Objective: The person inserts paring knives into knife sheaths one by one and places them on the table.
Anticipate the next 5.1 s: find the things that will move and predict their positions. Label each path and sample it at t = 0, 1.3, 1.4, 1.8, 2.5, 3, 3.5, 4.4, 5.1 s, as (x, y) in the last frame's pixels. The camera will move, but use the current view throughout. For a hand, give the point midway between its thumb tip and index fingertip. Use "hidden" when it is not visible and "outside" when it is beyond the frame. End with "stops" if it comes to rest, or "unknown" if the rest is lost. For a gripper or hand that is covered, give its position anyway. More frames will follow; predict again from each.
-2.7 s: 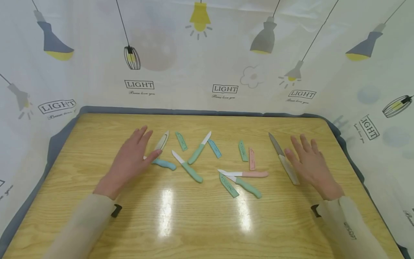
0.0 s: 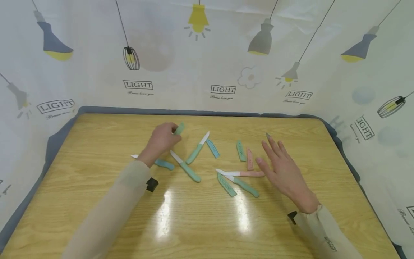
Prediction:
green knife sheath: (179, 131) (168, 145) (168, 145) (165, 145) (163, 145) (164, 145) (164, 144) (174, 145) (181, 148)
green-handled paring knife: (185, 167) (185, 167) (185, 167) (185, 167) (185, 167) (186, 169) (197, 166) (206, 170) (208, 176)
left hand: (181, 134) (175, 138) (175, 139) (171, 138) (169, 138) (170, 138) (170, 138) (181, 140) (186, 142)
right hand: (259, 150) (220, 147) (213, 150) (194, 156) (185, 168) (193, 172) (199, 168) (205, 170) (207, 176)

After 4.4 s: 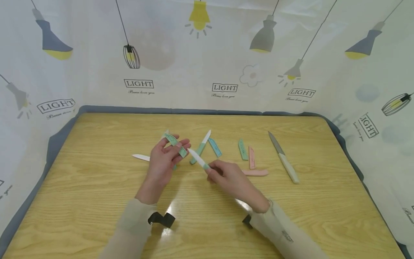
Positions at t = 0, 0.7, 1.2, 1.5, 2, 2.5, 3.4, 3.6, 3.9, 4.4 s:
green knife sheath: (176, 145) (183, 147) (186, 147) (186, 147) (191, 149) (193, 150) (196, 152) (197, 153) (201, 157) (200, 157)
left hand: (182, 139) (188, 141) (191, 142) (193, 142) (197, 145) (199, 147) (199, 147) (201, 148) stops

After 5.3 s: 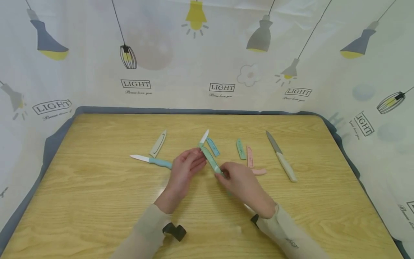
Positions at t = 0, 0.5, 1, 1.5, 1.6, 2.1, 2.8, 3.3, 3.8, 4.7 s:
green knife sheath: (209, 158) (241, 148) (259, 140) stops
green-handled paring knife: (219, 173) (248, 162) (264, 152) stops
left hand: (201, 149) (188, 148) (180, 149) (174, 149) (174, 149) (176, 149) (176, 149) (163, 146) (148, 145) (155, 132)
right hand: (218, 172) (247, 163) (264, 157) (264, 154) (263, 154) (263, 155) (277, 148) (278, 154) (278, 160) (282, 154)

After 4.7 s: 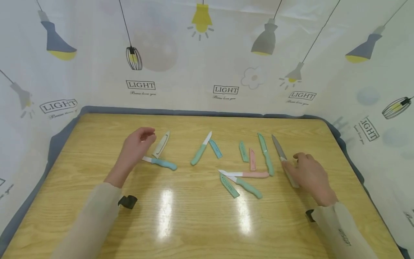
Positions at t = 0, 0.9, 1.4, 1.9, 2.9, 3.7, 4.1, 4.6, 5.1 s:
cream knife sheath: (161, 145) (163, 142) (160, 133) (155, 132) (163, 144) (171, 149) (173, 150) stops
cream-handled steel knife: (284, 160) (284, 160) (284, 160) (284, 160) (284, 160) (284, 161) (292, 159) (290, 156) (268, 161)
blue-handled paring knife: (155, 161) (155, 161) (153, 162) (141, 166) stops
left hand: (159, 133) (166, 143) (164, 136) (160, 129) (168, 137) (175, 143) (177, 143) stops
right hand: (285, 158) (286, 156) (286, 156) (285, 157) (281, 159) (285, 168) (290, 166) (287, 158) (265, 165)

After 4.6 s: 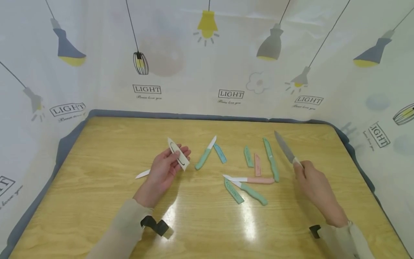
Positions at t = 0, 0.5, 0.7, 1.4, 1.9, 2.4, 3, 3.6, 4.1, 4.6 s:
cream knife sheath: (179, 154) (180, 155) (181, 155) (182, 151) (184, 151) (185, 153) (188, 155) (191, 155) (193, 157) (194, 158)
cream-handled steel knife: (296, 162) (274, 167) (261, 171) (239, 181) (233, 183) (231, 184) (230, 185) (229, 184) (224, 182) (221, 180)
left hand: (182, 147) (183, 147) (183, 147) (184, 144) (186, 145) (187, 146) (188, 147) (194, 148) (195, 150) (196, 151)
right hand: (293, 164) (271, 171) (260, 176) (240, 185) (233, 187) (232, 188) (232, 189) (229, 188) (225, 184) (222, 181)

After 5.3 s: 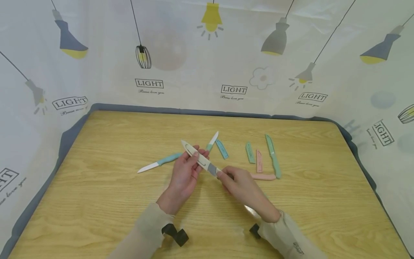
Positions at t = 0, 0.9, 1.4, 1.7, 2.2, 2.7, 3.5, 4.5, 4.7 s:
cream knife sheath: (196, 155) (201, 158) (202, 159) (201, 158) (214, 151) (264, 139) (285, 142) stops
cream-handled steel knife: (219, 173) (217, 172) (218, 172) (220, 173) (229, 170) (275, 161) (293, 158) stops
left hand: (198, 148) (203, 151) (205, 152) (203, 151) (204, 148) (185, 146) (162, 146) (153, 147) (154, 145)
right hand: (219, 174) (218, 173) (218, 173) (219, 174) (231, 172) (272, 163) (289, 163) (291, 161) (292, 158)

